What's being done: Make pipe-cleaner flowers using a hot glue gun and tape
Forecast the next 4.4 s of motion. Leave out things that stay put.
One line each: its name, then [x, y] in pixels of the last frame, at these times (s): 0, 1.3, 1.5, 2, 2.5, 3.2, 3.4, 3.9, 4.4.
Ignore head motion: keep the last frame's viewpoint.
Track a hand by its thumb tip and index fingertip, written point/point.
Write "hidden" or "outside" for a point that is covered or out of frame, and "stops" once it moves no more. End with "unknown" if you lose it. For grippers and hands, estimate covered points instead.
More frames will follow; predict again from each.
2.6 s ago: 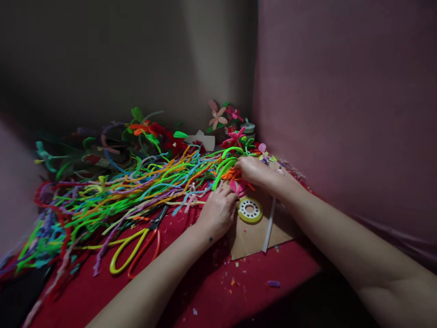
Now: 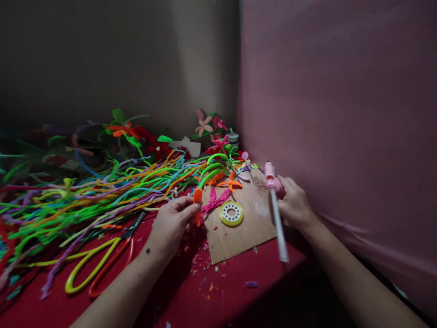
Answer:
orange pipe-cleaner petal: [198, 203] [171, 205] stops
pink hot glue gun: [272, 180] [225, 194] [214, 196] [215, 197] [215, 197] [215, 198] stops
left hand: [203, 204]/[202, 208] [175, 205]/[175, 209] [175, 205]/[174, 209] [176, 206]/[172, 211] [176, 206]/[173, 209] [176, 206]/[173, 209] [174, 206]/[173, 208] [175, 206]/[176, 206] [175, 204]/[171, 211]

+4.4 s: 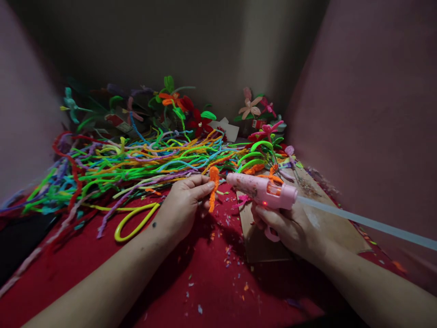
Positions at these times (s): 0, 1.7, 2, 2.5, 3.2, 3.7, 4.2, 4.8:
right hand: [256, 209]/[261, 223] [257, 210]/[250, 212] [255, 210]/[249, 213] [258, 208]/[255, 214] [257, 210]/[262, 224] [258, 210]/[265, 227] [259, 207]/[254, 217] [257, 212]/[254, 223]

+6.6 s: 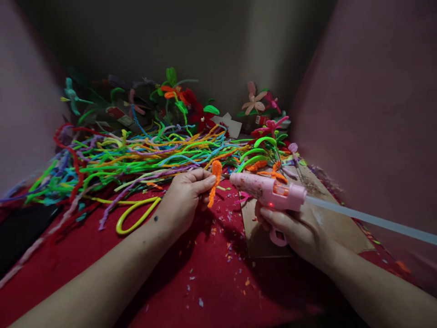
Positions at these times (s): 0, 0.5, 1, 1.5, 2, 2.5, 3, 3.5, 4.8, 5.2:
left hand: [220, 180]/[218, 183] [219, 179]/[217, 185] [219, 179]/[216, 184] [219, 179]/[216, 183] [219, 178]/[216, 183] [219, 179]/[216, 183] [219, 179]/[217, 183] [219, 179]/[216, 184] [223, 184]/[216, 194] [222, 183]/[216, 191]
right hand: [262, 210]/[261, 221] [259, 212]/[244, 189] unknown

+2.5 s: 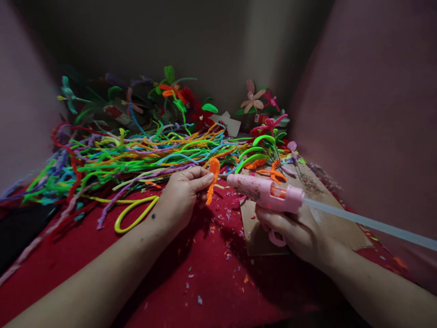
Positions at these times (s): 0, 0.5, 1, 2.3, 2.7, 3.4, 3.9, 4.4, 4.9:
orange pipe-cleaner petal: [214, 175] [214, 175] [213, 175] [218, 182] [217, 181] [216, 178] [214, 176] [214, 175] [206, 169]
pink hot glue gun: [269, 195] [269, 195] [267, 198] [278, 193] [276, 193] [273, 195] [270, 198] [291, 191] [309, 185]
left hand: [217, 177]/[215, 182] [218, 177]/[215, 182] [217, 177]/[215, 182] [221, 182]/[214, 192] [220, 181]/[215, 189] [220, 178]/[215, 188] [219, 177]/[215, 185] [216, 175]/[214, 183] [214, 170]/[208, 174]
right hand: [258, 212]/[240, 192] [258, 212]/[239, 181] [259, 216]/[238, 185] [265, 209]/[270, 222] [264, 209]/[269, 221] [261, 211]/[248, 207] [262, 214]/[248, 208] unknown

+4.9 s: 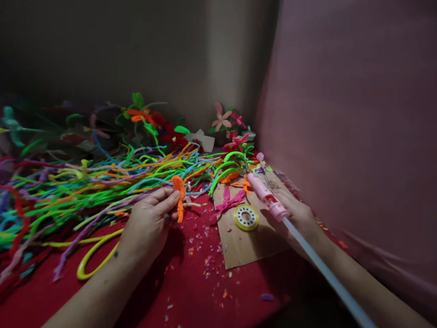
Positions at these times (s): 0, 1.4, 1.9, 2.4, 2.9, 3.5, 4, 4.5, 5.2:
orange pipe-cleaner petal: [180, 194] [202, 199] [208, 204] [206, 200] [209, 202] [210, 203] [211, 201] [208, 197] [210, 197]
orange pipe-cleaner petal: [239, 184] [235, 179] [219, 192] [220, 200] [220, 202] [218, 202] [218, 201] stops
pink hot glue gun: [269, 196] hidden [288, 206] stops
left hand: [187, 194]/[183, 199] [206, 198]/[205, 197] [213, 203]/[211, 205] [210, 201]/[206, 207] [214, 203]/[208, 210] [214, 204]/[209, 211] [215, 204]/[212, 211] [212, 201]/[209, 205] [211, 203]/[212, 205]
right hand: [265, 214]/[256, 198] [240, 179]/[236, 179] [217, 191]/[221, 190] [217, 195]/[220, 195] [217, 198]/[218, 196] [216, 199]/[217, 198] [216, 200]/[215, 199] [216, 202]/[216, 197] [214, 209]/[217, 209]

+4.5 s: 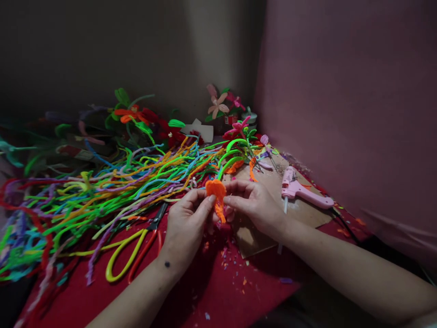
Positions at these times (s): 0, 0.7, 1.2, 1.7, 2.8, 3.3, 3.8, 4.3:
orange pipe-cleaner petal: [213, 194] [215, 194] [217, 199] [217, 200] [229, 202] [230, 213] [231, 222] [229, 222]
orange pipe-cleaner petal: [220, 195] [223, 195] [223, 199] [223, 198] [234, 201] [235, 213] [237, 223] [235, 223]
left hand: [218, 198]/[216, 202] [217, 200]/[219, 202] [212, 199]/[217, 191] [210, 201]/[217, 195] [221, 215]/[225, 203] [209, 233]/[225, 220] [197, 255]/[227, 233] [197, 254]/[227, 235]
right hand: [223, 199]/[222, 193] [221, 206]/[224, 205] [226, 211]/[226, 210] [222, 209]/[228, 202] [242, 199]/[237, 201] [243, 205]/[238, 210] [246, 213]/[240, 217] [245, 213]/[237, 218]

